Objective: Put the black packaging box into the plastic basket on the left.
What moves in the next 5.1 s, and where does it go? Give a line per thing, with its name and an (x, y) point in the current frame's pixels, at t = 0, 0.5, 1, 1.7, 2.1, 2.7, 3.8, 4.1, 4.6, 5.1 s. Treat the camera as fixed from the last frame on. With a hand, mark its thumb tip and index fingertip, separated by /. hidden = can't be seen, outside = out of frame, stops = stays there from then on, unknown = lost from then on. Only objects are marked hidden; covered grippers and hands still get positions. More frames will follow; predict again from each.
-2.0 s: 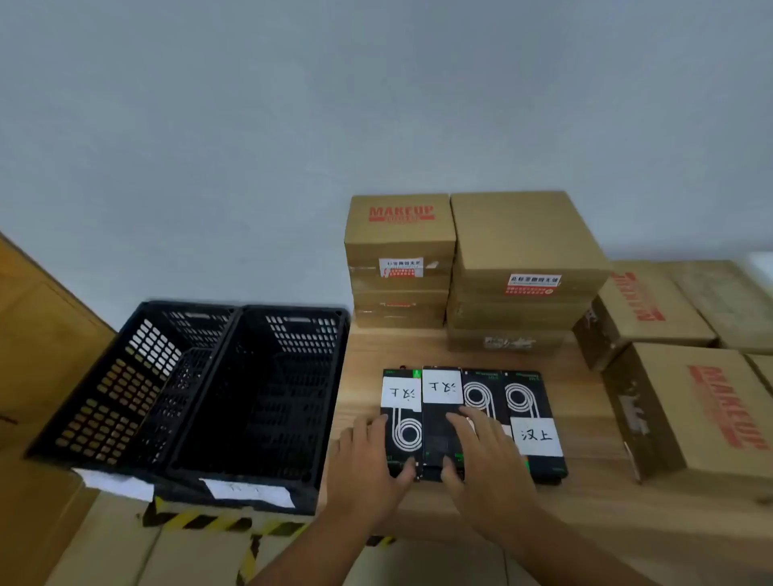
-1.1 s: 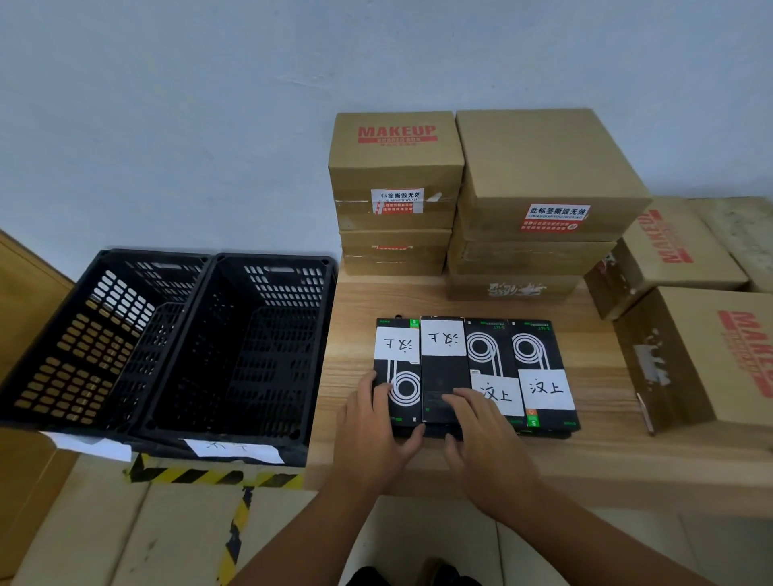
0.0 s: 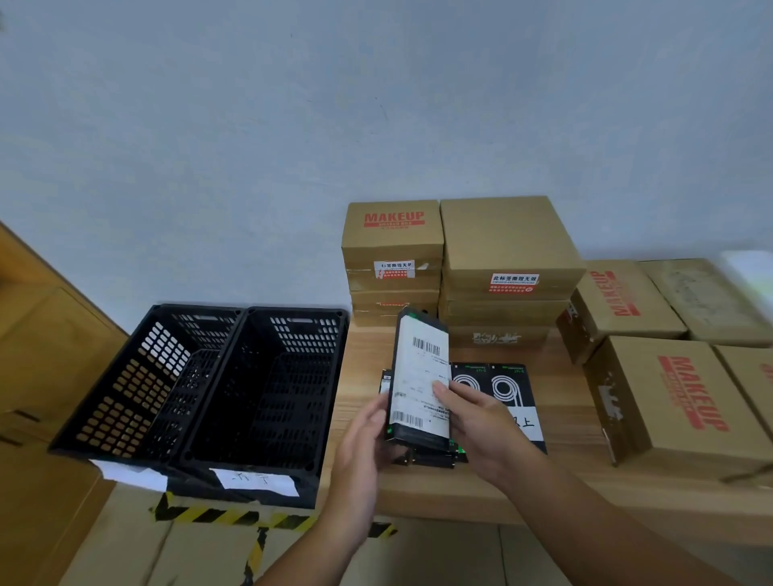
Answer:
black packaging box with cable picture: (420, 381) (396, 406) (240, 443) (0, 460) outside outside (47, 392) (117, 409) (145, 436) (155, 438)
left hand: (383, 414)/(391, 396) (359, 430)/(364, 412) (196, 475)/(205, 458) outside outside outside outside (28, 419)/(41, 412) (53, 412)/(65, 408) (45, 431)/(57, 428)
right hand: (433, 388)/(426, 384) (410, 424)/(404, 406) (258, 458)/(257, 437) (5, 476)/(23, 453) outside outside (43, 406)/(57, 392) (113, 421)/(128, 411) (147, 443)/(157, 436) (135, 456)/(166, 439)

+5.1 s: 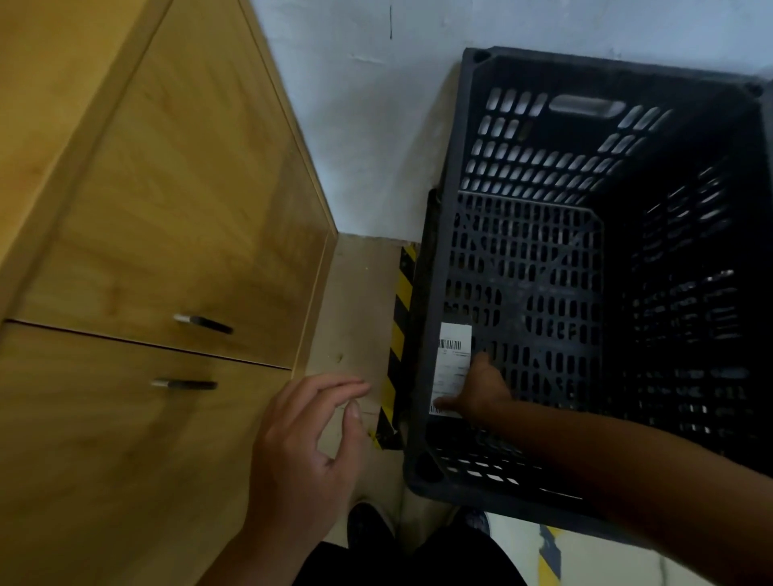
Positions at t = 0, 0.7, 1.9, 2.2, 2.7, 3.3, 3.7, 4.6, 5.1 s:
left hand: (350, 406)/(364, 391) outside/(583, 440) unknown
right hand: (437, 407)/(468, 371) outside unknown

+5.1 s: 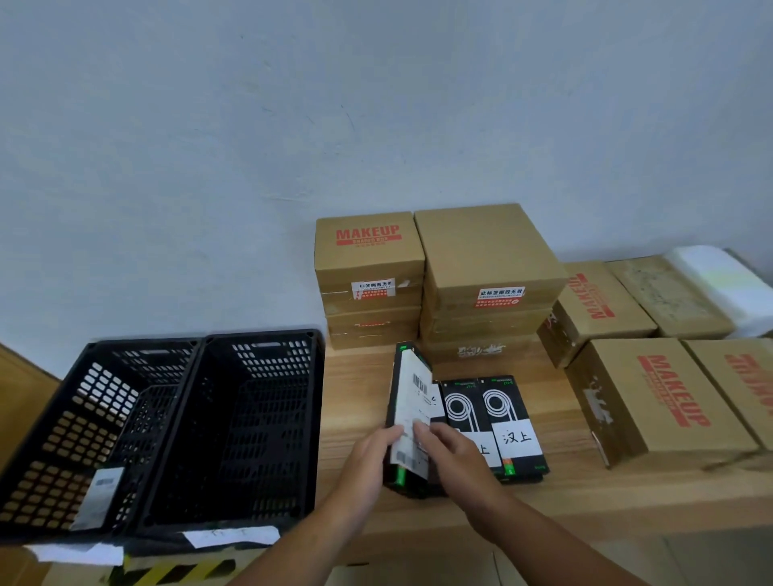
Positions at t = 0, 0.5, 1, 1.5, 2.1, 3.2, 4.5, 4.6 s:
black packaging box with white labels: (411, 418) (405, 420) (340, 458) (167, 526) outside outside (95, 492) (95, 493)
left hand: (399, 427)/(418, 427) (388, 423)/(386, 403) (308, 482)/(309, 456) (94, 563)/(104, 532) outside outside outside outside
right hand: (416, 421)/(402, 436) (422, 437)/(419, 423) (360, 473)/(353, 459) (171, 549)/(173, 530) outside outside (100, 502)/(111, 495) (101, 504)/(110, 498)

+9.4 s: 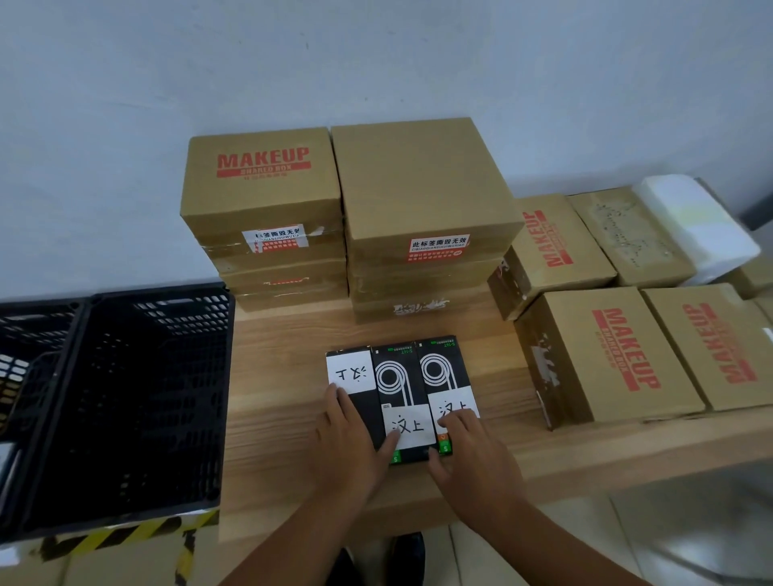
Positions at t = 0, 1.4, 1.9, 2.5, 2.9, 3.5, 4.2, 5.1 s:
black packaging box with white labels: (358, 402) (380, 385) (365, 378) (279, 418) (118, 511) outside outside outside
left hand: (397, 423)/(334, 383) (390, 424)/(360, 375) (372, 404)/(339, 361) (244, 449)/(226, 413) (32, 571)/(30, 530) outside outside outside
right hand: (427, 446)/(434, 422) (383, 394)/(361, 400) (383, 390)/(382, 375) (298, 433)/(294, 415) (126, 527)/(122, 511) outside outside outside

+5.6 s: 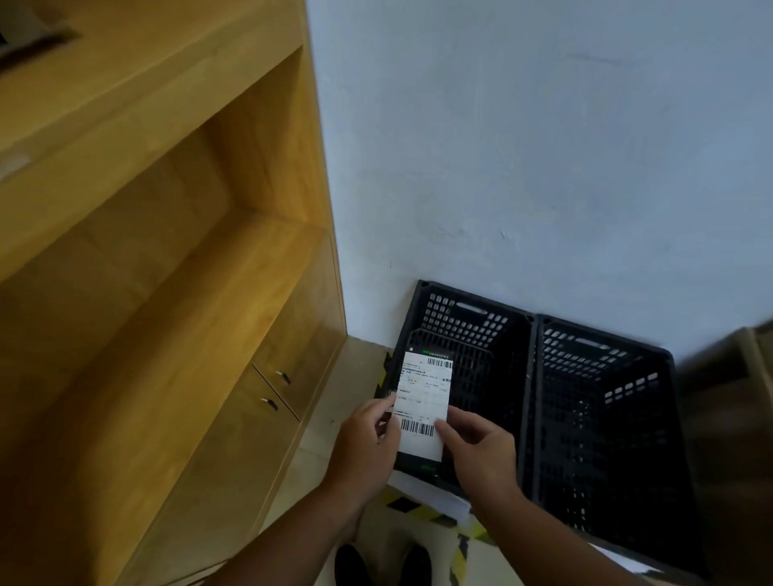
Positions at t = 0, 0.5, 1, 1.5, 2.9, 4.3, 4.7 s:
black packaging box with white labels: (422, 411) (419, 403) (402, 416) (395, 423) (409, 394) hidden hidden
left hand: (390, 414)/(393, 390) (385, 404)/(391, 389) (360, 406)/(365, 395) (341, 418)/(348, 407) (392, 408)/(395, 389) outside outside
right hand: (441, 427)/(439, 412) (433, 419)/(435, 407) (413, 425)/(418, 420) (402, 437)/(409, 433) (443, 411)/(452, 394) outside outside

